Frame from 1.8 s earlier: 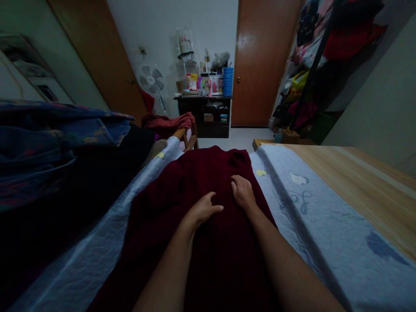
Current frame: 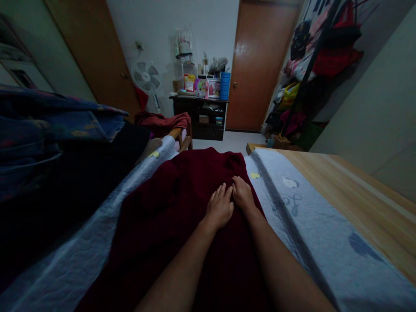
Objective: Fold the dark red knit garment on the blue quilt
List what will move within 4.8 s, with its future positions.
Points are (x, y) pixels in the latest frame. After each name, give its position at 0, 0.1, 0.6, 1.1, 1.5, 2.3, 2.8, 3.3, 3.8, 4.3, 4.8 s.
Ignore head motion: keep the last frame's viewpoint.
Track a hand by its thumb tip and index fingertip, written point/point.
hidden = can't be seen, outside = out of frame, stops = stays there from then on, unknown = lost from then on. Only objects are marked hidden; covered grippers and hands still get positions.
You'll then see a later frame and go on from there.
dark red knit garment: (187, 231) (187, 233) (186, 238) (187, 240) (193, 240) (193, 253) (192, 255) (190, 256) stops
left hand: (230, 203)/(231, 188) (231, 203)/(231, 188) (230, 203)/(230, 189) (231, 204)/(230, 188) (230, 203)/(230, 188) (234, 229)/(233, 211) (238, 237)/(227, 207) (232, 228)/(230, 210) stops
right hand: (234, 184)/(231, 177) (235, 184)/(232, 177) (237, 205)/(235, 192) (239, 219)/(238, 203) (242, 220)/(239, 210) (248, 220)/(244, 219) (248, 222)/(242, 218) (239, 238)/(237, 219) (262, 240)/(255, 225) stops

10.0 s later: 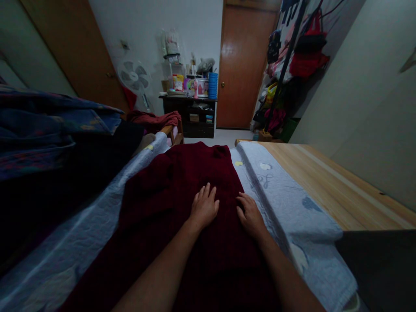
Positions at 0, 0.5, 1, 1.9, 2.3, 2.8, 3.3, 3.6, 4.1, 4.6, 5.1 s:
right hand: (239, 207)/(234, 199) (238, 207)/(235, 199) (239, 207)/(235, 199) (239, 207)/(235, 199) (239, 207)/(234, 199) (238, 209)/(233, 201) (230, 212)/(230, 197) (230, 212)/(231, 197) (235, 209)/(232, 199) (236, 212)/(233, 200) (238, 230)/(236, 214)

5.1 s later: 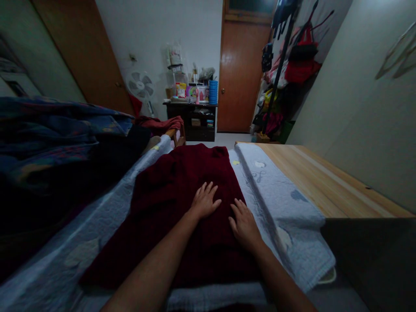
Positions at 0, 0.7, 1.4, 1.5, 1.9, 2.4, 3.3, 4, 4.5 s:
left hand: (220, 201)/(217, 187) (221, 223)/(220, 207) (223, 229)/(219, 208) (224, 231)/(221, 209) (224, 232)/(225, 216) (225, 235)/(228, 223) (232, 256)/(228, 222) (224, 253)/(227, 221) (234, 267)/(227, 237)
right hand: (232, 217)/(231, 204) (232, 217)/(230, 206) (233, 226)/(231, 212) (233, 226)/(232, 212) (234, 226)/(232, 214) (242, 231)/(231, 215) (237, 232)/(232, 218) stops

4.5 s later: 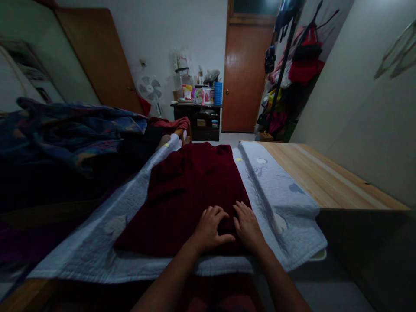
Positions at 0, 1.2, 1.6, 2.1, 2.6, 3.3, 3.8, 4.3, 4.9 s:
left hand: (235, 241)/(230, 219) (230, 230)/(227, 207) (230, 234)/(227, 207) stops

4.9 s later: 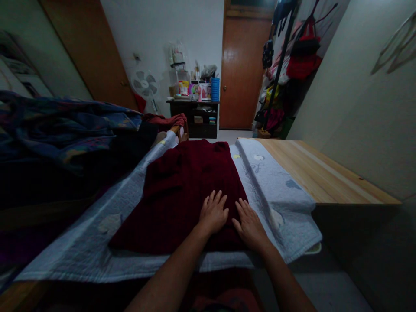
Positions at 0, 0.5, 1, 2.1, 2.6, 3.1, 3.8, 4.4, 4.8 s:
dark red knit garment: (192, 198) (192, 198) (192, 198) (192, 198) (192, 198) (192, 199) (191, 192) (189, 188) (189, 186)
left hand: (228, 210)/(227, 196) (230, 213)/(228, 199) (224, 203)/(227, 196) (225, 204)/(226, 193) (226, 188)/(225, 179) (224, 169)/(222, 170) (226, 173)/(225, 165) (224, 172)/(224, 164) (223, 170)/(223, 165)
right hand: (234, 220)/(235, 203) (237, 226)/(234, 209) (222, 228)/(227, 209) (229, 201)/(233, 189) (228, 203)/(232, 190) (229, 203)/(231, 190) (233, 188)/(231, 190) (230, 174)/(228, 167) (227, 164)/(225, 159)

